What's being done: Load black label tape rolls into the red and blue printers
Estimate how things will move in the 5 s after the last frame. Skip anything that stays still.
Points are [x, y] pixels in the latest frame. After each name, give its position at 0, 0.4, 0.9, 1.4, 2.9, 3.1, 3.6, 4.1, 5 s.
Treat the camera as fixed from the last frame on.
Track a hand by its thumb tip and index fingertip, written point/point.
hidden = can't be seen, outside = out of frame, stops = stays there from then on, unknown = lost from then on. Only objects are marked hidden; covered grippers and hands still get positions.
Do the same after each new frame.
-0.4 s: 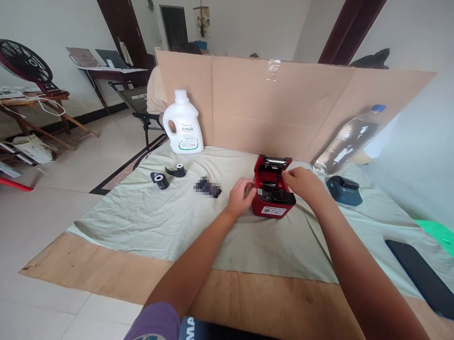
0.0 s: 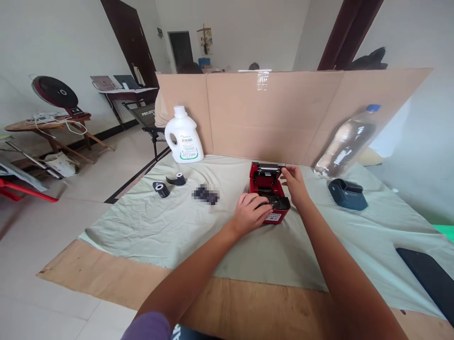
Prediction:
red and black label printer: [270, 196] [272, 200] [271, 198] [269, 198] [268, 199] [267, 199] [268, 200] [253, 189] [194, 163]
black label tape roll with loose end: [179, 179] [179, 179] [179, 179] [179, 179] [180, 179] [177, 181] [177, 190] stops
left hand: [270, 211]/[272, 208] [267, 211]/[273, 212] [253, 195]/[253, 186] [252, 193]/[253, 185] [181, 179]/[180, 171] [179, 184]/[179, 175] [233, 179]/[230, 183] [244, 179]/[245, 175] [190, 159]/[188, 154]
right hand: [282, 168]/[283, 169] [289, 177]/[282, 178] [284, 194]/[285, 180] [285, 193]/[283, 182] [284, 195]/[281, 183] [283, 195]/[280, 183] [285, 197]/[282, 188] [252, 205]/[263, 181] [198, 172]/[205, 156]

